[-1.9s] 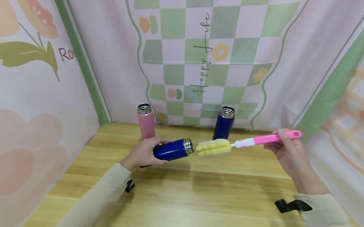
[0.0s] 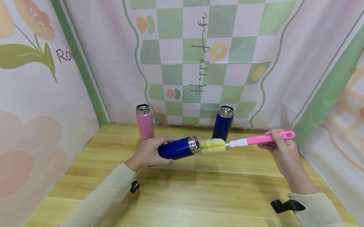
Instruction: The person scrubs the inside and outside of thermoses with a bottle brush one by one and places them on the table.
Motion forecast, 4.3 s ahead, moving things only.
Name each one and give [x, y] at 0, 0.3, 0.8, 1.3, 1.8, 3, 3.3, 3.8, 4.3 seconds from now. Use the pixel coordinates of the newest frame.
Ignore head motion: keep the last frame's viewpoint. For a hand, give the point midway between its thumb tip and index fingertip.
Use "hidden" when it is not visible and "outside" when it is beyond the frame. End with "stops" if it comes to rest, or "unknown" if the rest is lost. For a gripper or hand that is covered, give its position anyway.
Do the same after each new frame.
pink-handled yellow sponge bottle brush: [243, 143] [243, 145] [242, 145] [240, 140] [240, 136] [242, 137] [242, 138] [242, 137] [238, 136]
left hand: [182, 151] [182, 150] [183, 151] [183, 153] [184, 154] [183, 147] [183, 144] [182, 142] [182, 139]

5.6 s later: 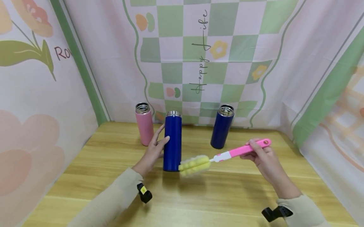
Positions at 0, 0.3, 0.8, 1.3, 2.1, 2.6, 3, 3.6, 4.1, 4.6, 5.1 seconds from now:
pink-handled yellow sponge bottle brush: [226, 156] [226, 155] [229, 146] [231, 138] [236, 132] [231, 136] [228, 142] [225, 157] stops
blue thermos: [173, 142] [173, 143] [175, 147] [174, 150] [176, 150] [176, 147] [174, 144] [170, 142] stops
left hand: [173, 130] [174, 131] [177, 134] [182, 140] [182, 141] [179, 138] [177, 135] [171, 133] [172, 132] [175, 136] [175, 136]
right hand: [256, 144] [256, 143] [261, 137] [265, 133] [269, 132] [264, 134] [261, 137] [255, 146] [253, 147] [251, 147] [253, 144]

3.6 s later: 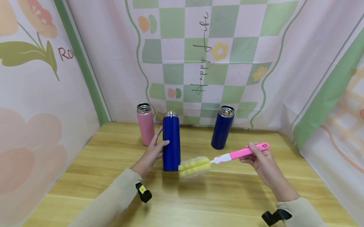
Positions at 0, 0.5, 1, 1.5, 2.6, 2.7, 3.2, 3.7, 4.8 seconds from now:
pink-handled yellow sponge bottle brush: [226, 158] [225, 160] [224, 160] [225, 157] [234, 135] [234, 133] [232, 134] [228, 140] [227, 158]
blue thermos: [171, 142] [172, 142] [171, 144] [171, 144] [178, 152] [178, 152] [175, 152] [174, 149] [171, 145]
left hand: [172, 133] [173, 132] [176, 136] [176, 136] [182, 141] [182, 141] [183, 140] [180, 138] [174, 135]
right hand: [255, 147] [253, 148] [251, 147] [253, 145] [267, 133] [268, 133] [266, 134] [261, 136] [256, 147]

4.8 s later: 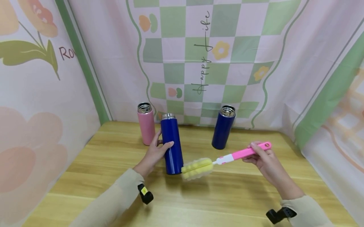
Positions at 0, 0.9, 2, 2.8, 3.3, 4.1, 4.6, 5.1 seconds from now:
pink-handled yellow sponge bottle brush: [228, 158] [228, 152] [234, 134] [229, 139] [228, 145] [229, 158] [227, 161] [218, 161]
blue thermos: [172, 144] [175, 149] [175, 153] [175, 147] [174, 144] [172, 141] [171, 139] [175, 139]
left hand: [174, 134] [177, 139] [183, 142] [179, 138] [177, 135] [174, 132] stops
right hand: [257, 147] [258, 141] [268, 134] [260, 136] [259, 141] [257, 146] [255, 149] [247, 151]

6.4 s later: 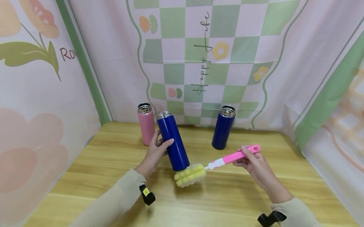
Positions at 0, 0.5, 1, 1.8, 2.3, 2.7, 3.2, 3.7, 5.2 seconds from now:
pink-handled yellow sponge bottle brush: [220, 163] [212, 163] [211, 165] [217, 166] [222, 164] [226, 164] [226, 163] [226, 162] [235, 162]
blue thermos: [173, 141] [175, 141] [176, 140] [175, 144] [177, 137] [180, 133] [183, 129] [182, 127] [184, 126]
left hand: [175, 133] [177, 133] [177, 132] [177, 135] [182, 132] [186, 129] [189, 126] [188, 124] [199, 131]
right hand: [248, 150] [240, 152] [238, 152] [244, 153] [250, 152] [254, 151] [255, 150] [253, 150] [263, 149]

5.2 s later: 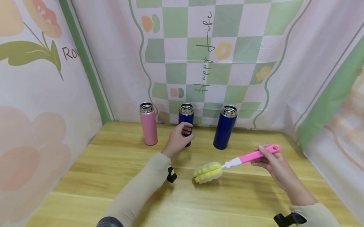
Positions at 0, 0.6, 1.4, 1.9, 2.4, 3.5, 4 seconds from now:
pink-handled yellow sponge bottle brush: [237, 161] [246, 164] [255, 163] [262, 163] [264, 156] hidden [262, 144]
blue thermos: [225, 127] [225, 127] [225, 127] [224, 129] [220, 133] [186, 151] [181, 153]
left hand: [201, 130] [222, 133] [231, 124] [232, 126] [227, 129] [198, 148] [191, 152]
right hand: [264, 149] [274, 151] unknown

